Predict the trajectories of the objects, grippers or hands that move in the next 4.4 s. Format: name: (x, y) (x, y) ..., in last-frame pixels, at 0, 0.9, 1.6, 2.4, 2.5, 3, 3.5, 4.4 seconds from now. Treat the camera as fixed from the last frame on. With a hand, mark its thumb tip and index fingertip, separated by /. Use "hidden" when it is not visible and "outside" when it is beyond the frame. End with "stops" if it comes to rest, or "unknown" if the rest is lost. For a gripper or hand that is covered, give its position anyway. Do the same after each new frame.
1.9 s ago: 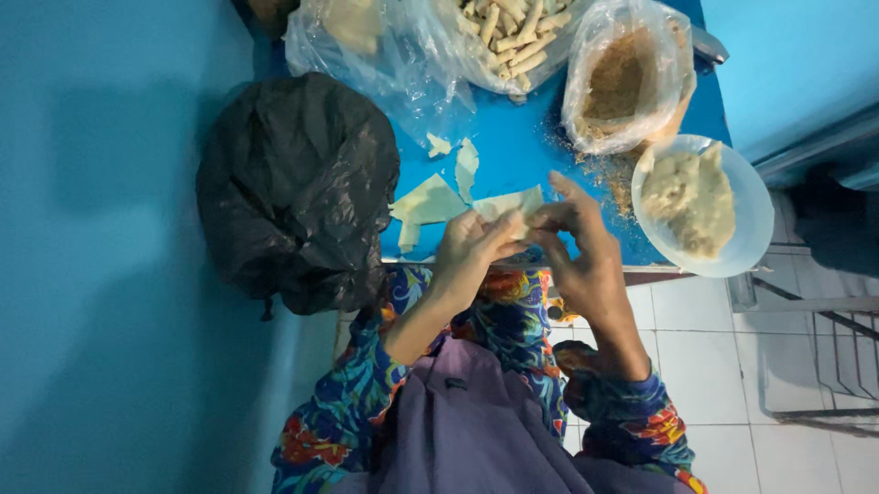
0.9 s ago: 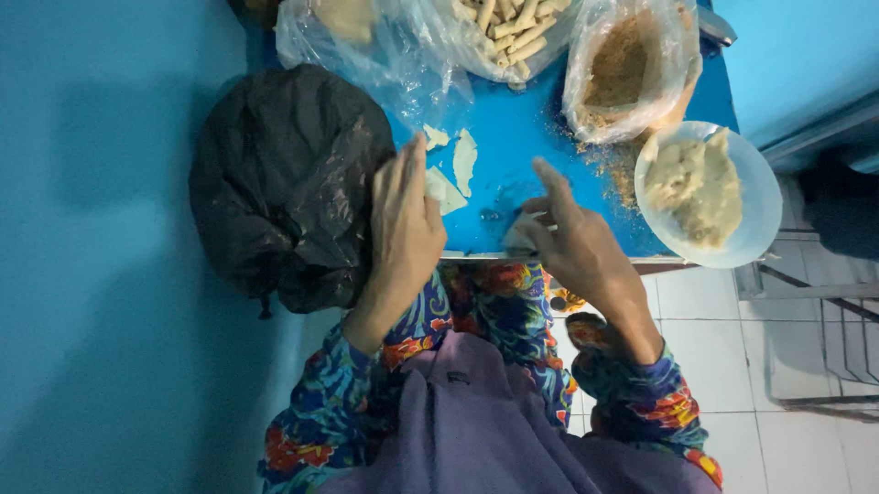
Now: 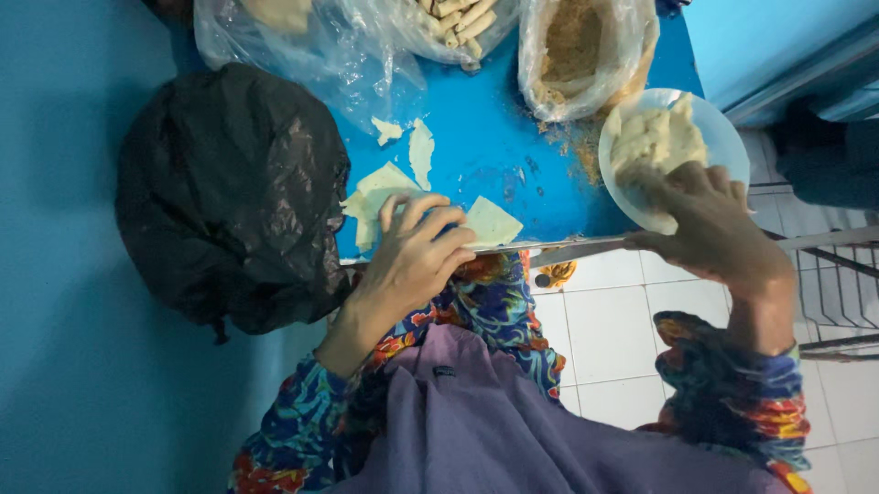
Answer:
left hand: (471, 255)/(467, 242) (477, 258)/(476, 242) (482, 252)/(480, 241) (482, 250)/(482, 236) (483, 250)/(481, 235) (481, 238)/(467, 230) (472, 234)/(462, 232) (492, 255)/(501, 231)
right hand: (632, 248)/(636, 177) (537, 218)/(497, 182) (548, 216)/(515, 193) (561, 35)/outside (558, 33)/outside (567, 79)/(603, 44) (512, 234)/(501, 211) (540, 219)/(536, 187)

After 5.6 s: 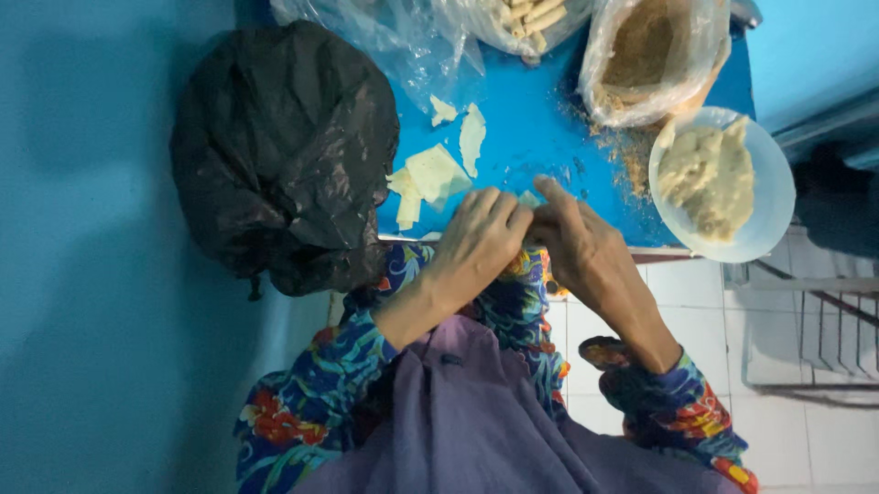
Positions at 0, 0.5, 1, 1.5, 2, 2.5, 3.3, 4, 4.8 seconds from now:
pale square pastry wrapper: (435, 173) (435, 173) (435, 173) (447, 172) (459, 171) (516, 205) (524, 223) stops
left hand: (517, 230)/(520, 220) (515, 202)/(511, 199) (505, 232)/(509, 220) (482, 184)/(466, 138) (452, 171)/(442, 165) (499, 198)/(494, 177) (515, 207)/(526, 207) (495, 258)/(500, 232) (500, 257)/(512, 230)
right hand: (541, 235)/(543, 185) (549, 217)/(543, 170) (546, 222)/(545, 186) (564, 208)/(558, 149) (586, 113)/(643, 39) (541, 210)/(568, 137) (549, 222)/(581, 148) (697, 277)/(706, 218) (714, 271)/(722, 244)

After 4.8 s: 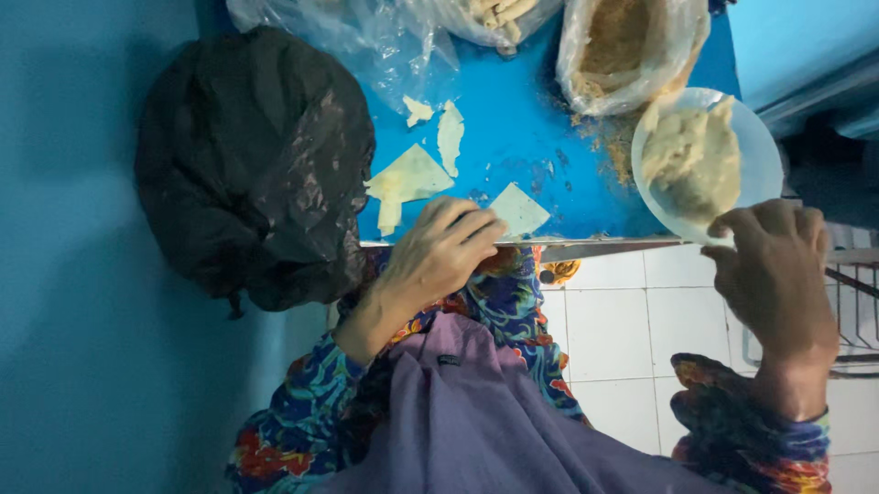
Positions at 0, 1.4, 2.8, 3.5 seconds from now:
long torn wrapper scrap: (450, 136) (450, 136) (450, 136) (471, 122)
narrow yellowish wrapper strip: (389, 213) (399, 198) hidden hidden
left hand: (491, 253)/(501, 225) (400, 195)/(398, 193) (396, 174)/(393, 142) (454, 134)/(455, 123)
right hand: (708, 253)/(715, 225) (536, 186)/(528, 148) (506, 157)/(506, 86) (505, 135)/(494, 54)

